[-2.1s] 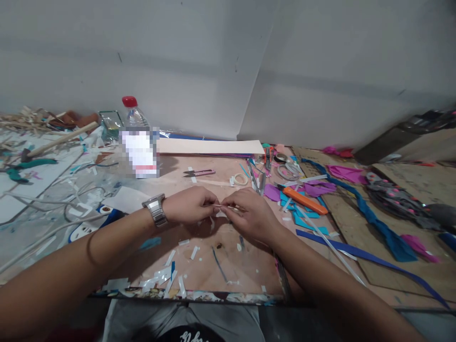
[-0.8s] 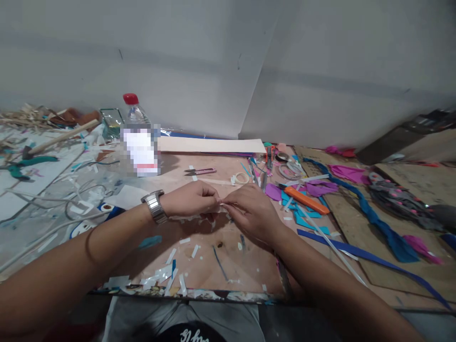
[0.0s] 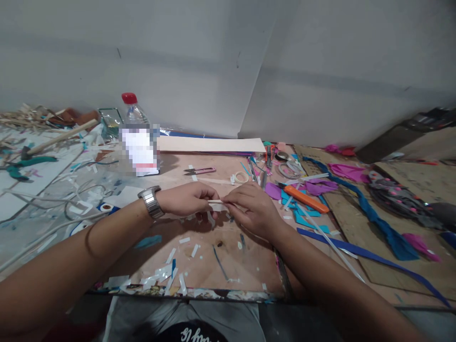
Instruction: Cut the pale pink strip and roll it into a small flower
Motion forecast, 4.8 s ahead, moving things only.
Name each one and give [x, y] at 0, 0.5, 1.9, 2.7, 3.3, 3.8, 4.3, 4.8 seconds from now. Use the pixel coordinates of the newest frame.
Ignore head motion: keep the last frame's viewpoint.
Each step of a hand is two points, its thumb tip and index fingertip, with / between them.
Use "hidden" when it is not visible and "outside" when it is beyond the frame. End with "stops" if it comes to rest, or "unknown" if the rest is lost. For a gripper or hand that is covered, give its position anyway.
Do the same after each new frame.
pale pink paper strip: [217, 201] [218, 202] [222, 202] [224, 200] [226, 202] [221, 204] [221, 204] [228, 203]
left hand: [213, 211]/[218, 214] [210, 210]/[218, 216] [224, 205]/[218, 212] [223, 200]/[217, 205] [223, 203]/[217, 208] [221, 208]/[217, 210] [216, 210]/[214, 212] [223, 207]/[217, 210]

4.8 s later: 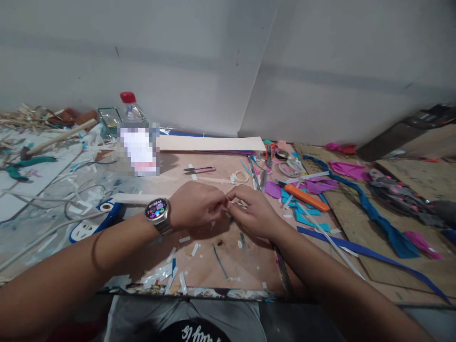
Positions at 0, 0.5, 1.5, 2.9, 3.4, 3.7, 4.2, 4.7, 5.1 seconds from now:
left hand: [223, 206]/[217, 209] [222, 204]/[218, 208] [227, 207]/[219, 217] [229, 206]/[220, 219] [225, 205]/[223, 211] [225, 202]/[223, 211] [227, 202]/[216, 213] [222, 202]/[214, 210] [224, 201]/[215, 209]

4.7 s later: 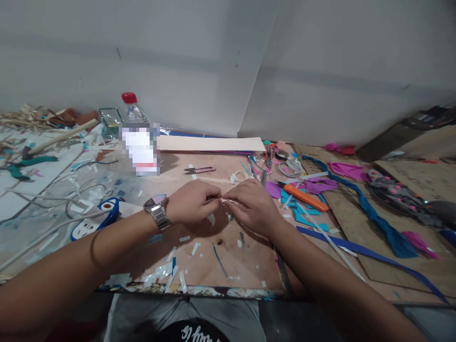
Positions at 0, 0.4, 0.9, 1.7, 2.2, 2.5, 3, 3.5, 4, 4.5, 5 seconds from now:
pale pink paper strip: [222, 199] [224, 200] [228, 198] [228, 200] [226, 200] [225, 202] [224, 204] [223, 205] [221, 207] stops
left hand: [222, 202]/[214, 209] [224, 201]/[215, 209] [225, 202]/[218, 205] [223, 204]/[217, 206] [227, 202]/[217, 208] [227, 205]/[218, 214] [229, 207]/[217, 219] [231, 209]/[217, 221] [223, 213]/[219, 225] [219, 218]/[216, 228] [219, 225]/[216, 237]
right hand: [225, 201]/[224, 202] [226, 201]/[224, 202] [228, 201]/[227, 203] [229, 201]/[227, 207] [226, 201]/[227, 207] [227, 202]/[227, 208] [229, 204]/[228, 208] [229, 205]/[227, 209] [231, 204]/[231, 208] stops

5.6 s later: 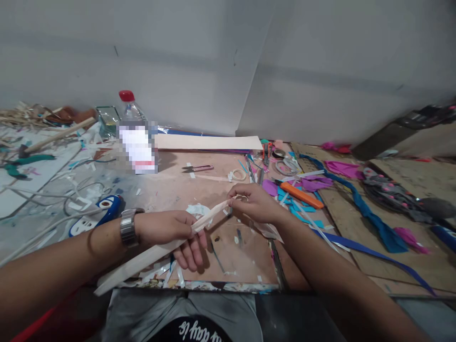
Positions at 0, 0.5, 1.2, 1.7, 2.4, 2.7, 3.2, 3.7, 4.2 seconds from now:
pale pink paper strip: [208, 217] [203, 219] [208, 206] [216, 208] [210, 211] [211, 209] [212, 206] [212, 207] [209, 207]
left hand: [198, 243]/[205, 249] [176, 260]/[184, 266] [207, 231]/[202, 228] [227, 210]/[220, 226] [215, 213]/[205, 227] [216, 211]/[208, 224] [216, 208]/[210, 223] [217, 210]/[210, 225] [216, 210]/[215, 220]
right hand: [229, 201]/[229, 204] [233, 196]/[233, 200] [230, 196]/[228, 199] [224, 207]/[222, 212] [215, 212]/[216, 218] [213, 211]/[213, 214] [214, 208]/[214, 209] [215, 208]/[215, 210] [220, 210]/[215, 211]

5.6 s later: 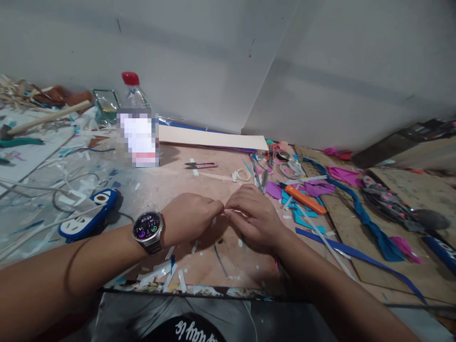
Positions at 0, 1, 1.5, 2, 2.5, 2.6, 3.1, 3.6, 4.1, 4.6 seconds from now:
pale pink paper strip: [224, 209] [223, 209] [221, 210] [218, 209] [215, 210] [215, 211] [216, 216] stops
left hand: [214, 216]/[212, 217] [226, 214]/[215, 222] [226, 214]/[216, 227] [226, 213]/[216, 228] [229, 216]/[222, 230] [229, 217]/[223, 231] [227, 213]/[224, 231] [231, 222]/[220, 234] [230, 221]/[221, 232] [232, 214]/[220, 230]
right hand: [227, 210]/[225, 214] [225, 211]/[224, 213] [227, 210]/[227, 214] [221, 212]/[221, 213] [221, 212]/[217, 210] [223, 211]/[218, 209] [230, 217]/[219, 214] stops

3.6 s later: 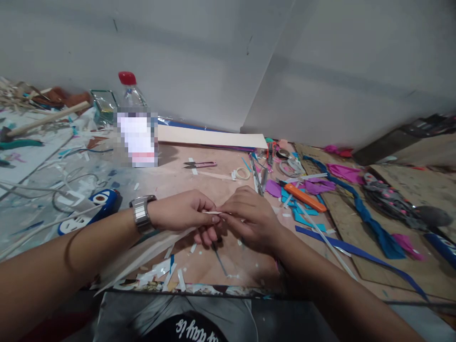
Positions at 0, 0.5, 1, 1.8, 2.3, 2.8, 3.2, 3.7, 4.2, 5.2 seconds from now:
pale pink paper strip: [214, 213] [214, 213] [216, 215] [223, 206] [222, 205] [222, 206] [220, 208] [213, 212] [214, 214] [220, 205]
left hand: [229, 220]/[219, 233] [227, 219]/[219, 231] [230, 212]/[218, 229] [214, 210]/[209, 216] [210, 208]/[210, 212] [219, 209]/[211, 217] [219, 210]/[211, 220] [225, 219]/[217, 235] [226, 221]/[218, 232] [219, 208]/[212, 218]
right hand: [222, 215]/[217, 215] [225, 218]/[216, 216] [225, 215]/[217, 214] [224, 207]/[224, 211] [223, 207]/[222, 208] [226, 207]/[226, 209] [223, 209]/[223, 211] [220, 212]/[219, 215] [223, 217]/[213, 215] [223, 206]/[220, 208]

